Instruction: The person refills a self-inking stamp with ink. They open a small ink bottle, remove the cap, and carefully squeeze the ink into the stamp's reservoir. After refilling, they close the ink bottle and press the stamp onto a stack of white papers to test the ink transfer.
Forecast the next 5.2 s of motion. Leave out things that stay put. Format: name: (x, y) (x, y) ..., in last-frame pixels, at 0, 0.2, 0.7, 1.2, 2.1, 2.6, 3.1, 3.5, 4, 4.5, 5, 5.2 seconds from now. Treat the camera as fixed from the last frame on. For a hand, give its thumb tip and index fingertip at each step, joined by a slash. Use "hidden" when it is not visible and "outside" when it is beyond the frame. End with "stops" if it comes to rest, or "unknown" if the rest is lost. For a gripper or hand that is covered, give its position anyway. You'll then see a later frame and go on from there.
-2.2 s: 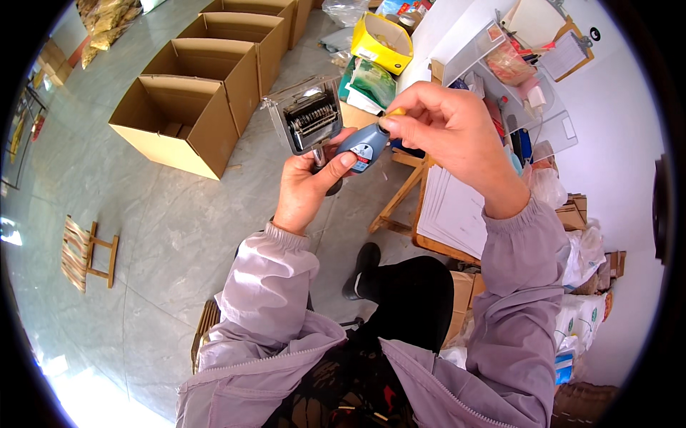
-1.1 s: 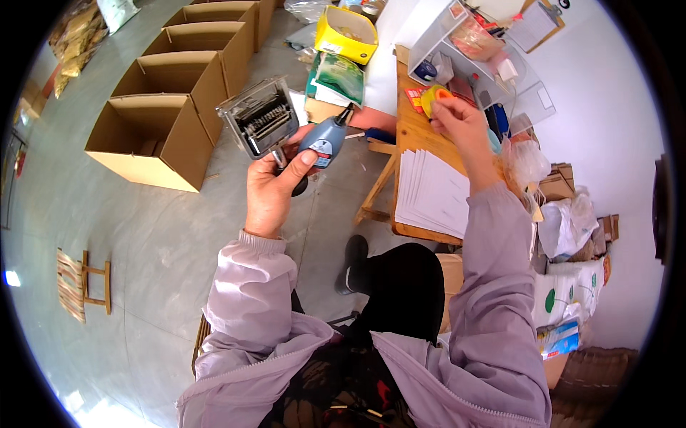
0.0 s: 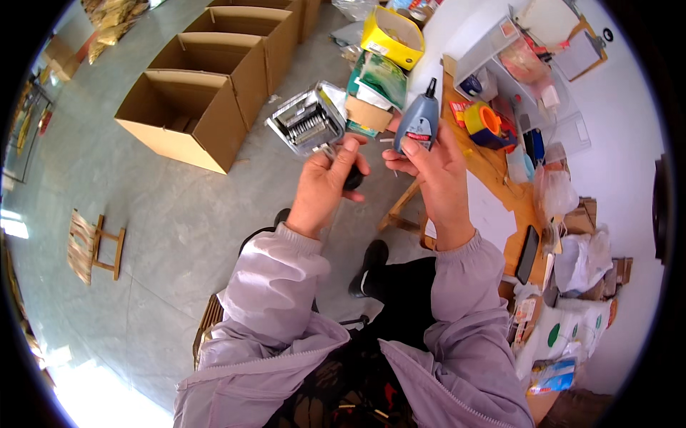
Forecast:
metal self-inking stamp with black handle: (312, 128) (327, 125) (423, 121) (448, 141) (433, 123) (407, 98) (310, 93) (305, 105) (311, 107) stops
small blue-gray ink bottle: (418, 122) (406, 150) (499, 162) (493, 156) (470, 138) (452, 113) (385, 92) (367, 101) (371, 98) (372, 97) stops
left hand: (353, 143)/(364, 144) (355, 153)/(354, 164) (427, 147)/(414, 154) (442, 158)/(437, 165) (429, 144)/(423, 150) (409, 118)/(408, 128) (315, 115)/(322, 119) (310, 130)/(317, 132) stops
right hand: (406, 143)/(411, 117) (399, 168)/(399, 142) (496, 170)/(496, 160) (495, 164)/(495, 154) (472, 143)/(472, 135) (460, 122)/(451, 110) (394, 92)/(385, 82) (374, 100)/(367, 94) (376, 94)/(373, 91) (377, 93)/(375, 90) (373, 89)/(373, 89) (375, 87)/(374, 86)

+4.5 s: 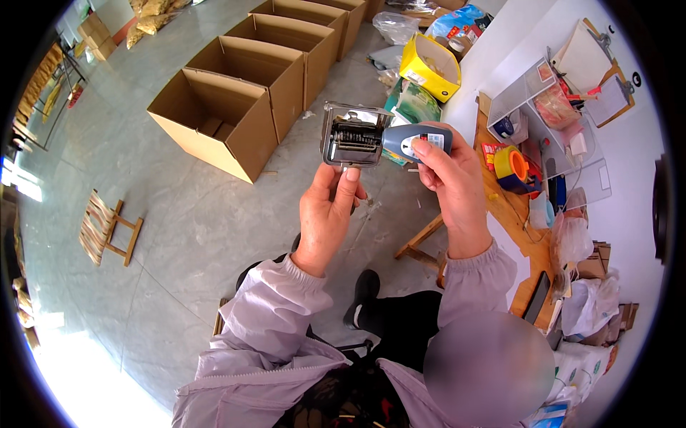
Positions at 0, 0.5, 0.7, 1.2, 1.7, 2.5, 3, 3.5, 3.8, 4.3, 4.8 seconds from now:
right hand: (422, 141)/(418, 135) (418, 136)/(417, 134) (421, 135)/(419, 132) (421, 131)/(420, 131) (421, 132)/(418, 129) (425, 130)/(421, 135) (428, 134)/(423, 142) (429, 140)/(424, 145) (427, 141)/(421, 147) (437, 141)/(432, 143) (421, 135)/(413, 141)

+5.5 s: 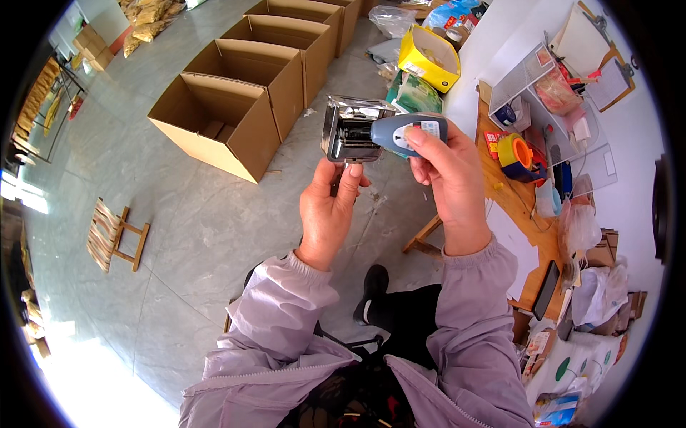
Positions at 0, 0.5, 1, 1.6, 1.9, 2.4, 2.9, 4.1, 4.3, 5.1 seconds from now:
small blue-gray ink bottle: (407, 134) (411, 137) (408, 137) (405, 134) (407, 137) (427, 142) (422, 141) (470, 177) stops
left hand: (360, 167)/(357, 162) (356, 165)/(359, 161) (356, 166)/(357, 160) (360, 169)/(356, 165) (356, 168)/(357, 162) (357, 165)/(358, 162) (355, 166)/(356, 162) (344, 173)/(330, 163) (354, 166)/(342, 164) (348, 165)/(336, 162)
right hand: (416, 131)/(412, 134) (418, 134)/(414, 137) (415, 133)/(411, 133) (410, 131)/(409, 130) (412, 136)/(409, 133) (433, 140)/(426, 138) (430, 137)/(426, 143) (488, 172)/(456, 167) stops

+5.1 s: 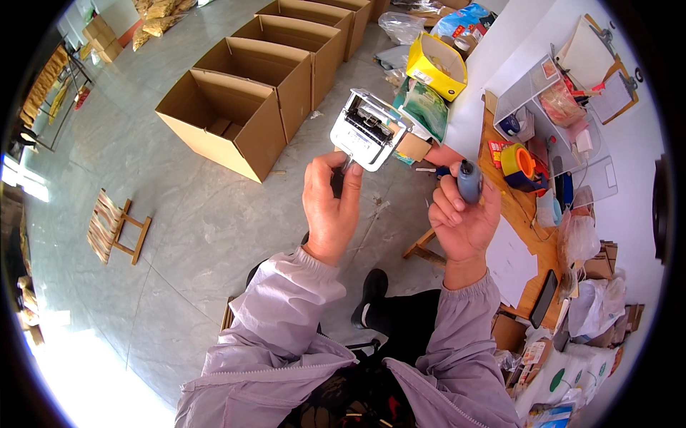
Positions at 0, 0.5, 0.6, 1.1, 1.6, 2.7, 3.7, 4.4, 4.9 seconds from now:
metal self-inking stamp with black handle: (367, 135) (341, 130) (344, 130) (380, 145) (366, 146) (477, 166) (494, 188) (530, 201) (523, 224)
small blue-gray ink bottle: (468, 183) (465, 180) (464, 180) (438, 160) (518, 201) (561, 248) stops
left hand: (355, 167)/(343, 163) (330, 160)/(353, 160) (331, 160)/(354, 161) (358, 170)/(376, 171) (355, 173)/(370, 174) (463, 182)/(474, 192) (489, 220)/(491, 205) (479, 207)/(484, 199) (466, 200)/(464, 216)
right hand: (489, 178)/(455, 171) (485, 177)/(461, 176) (484, 175)/(458, 175) (454, 161)/(440, 161) (517, 212)/(515, 186) (551, 258)/(563, 256) (489, 243)/(492, 225) (518, 249)/(500, 229) (547, 260)/(535, 259)

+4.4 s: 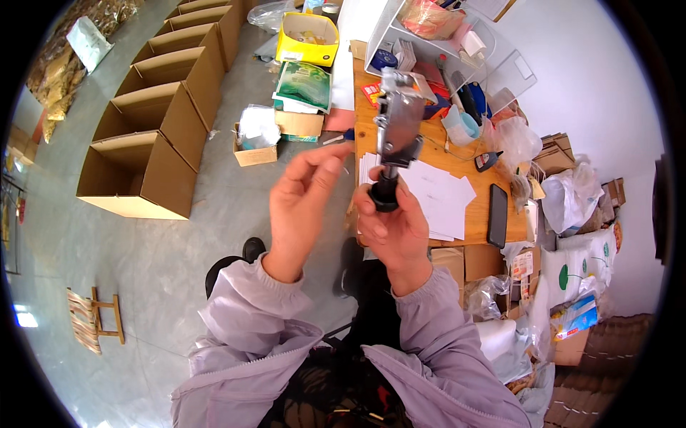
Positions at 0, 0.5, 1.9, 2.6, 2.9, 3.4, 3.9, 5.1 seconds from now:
metal self-inking stamp with black handle: (398, 128) (421, 154) (435, 178) (414, 180) (415, 179) hidden hidden (461, 168)
left hand: (332, 162)/(339, 151) (329, 160)/(336, 176) (389, 208)/(381, 166) unknown
right hand: (406, 185)/(373, 173) (467, 180)/(453, 184) (466, 177)/(460, 167) (441, 180)/(435, 170) (427, 169)/(416, 148) (393, 145)/(393, 123) (385, 146)/(389, 123) (493, 128)/(497, 132)

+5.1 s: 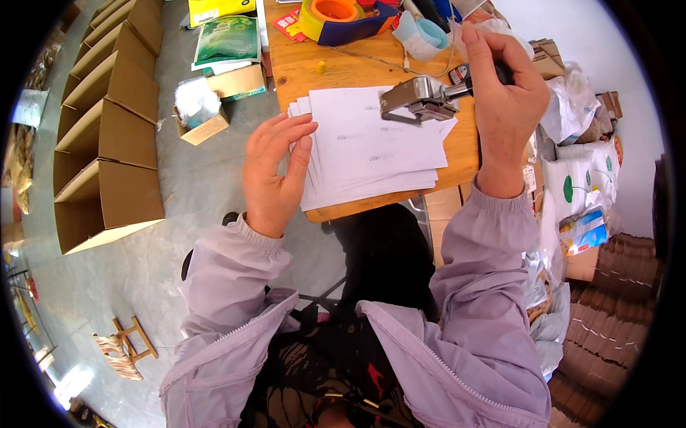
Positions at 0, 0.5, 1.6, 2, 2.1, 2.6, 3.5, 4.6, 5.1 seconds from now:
metal self-inking stamp with black handle: (426, 98) (401, 102) (408, 109) (398, 63) (375, 54) (298, 77) (259, 83) (249, 93) (249, 97)
left hand: (304, 140)/(308, 128) (298, 136)/(302, 120) (328, 162)/(330, 130) (308, 141)/(307, 120) (308, 139)/(308, 121) (314, 142)/(306, 114) (284, 133)/(281, 115) (236, 131)/(265, 152) (242, 137)/(267, 139)
right hand: (467, 34)/(474, 40) (445, 34)/(448, 24) (452, 43)/(447, 25) (448, 52)/(440, 45) (423, 62)/(414, 53) (342, 99)/(332, 85) (314, 112)/(292, 111) (306, 120)/(277, 135) (303, 122)/(280, 135)

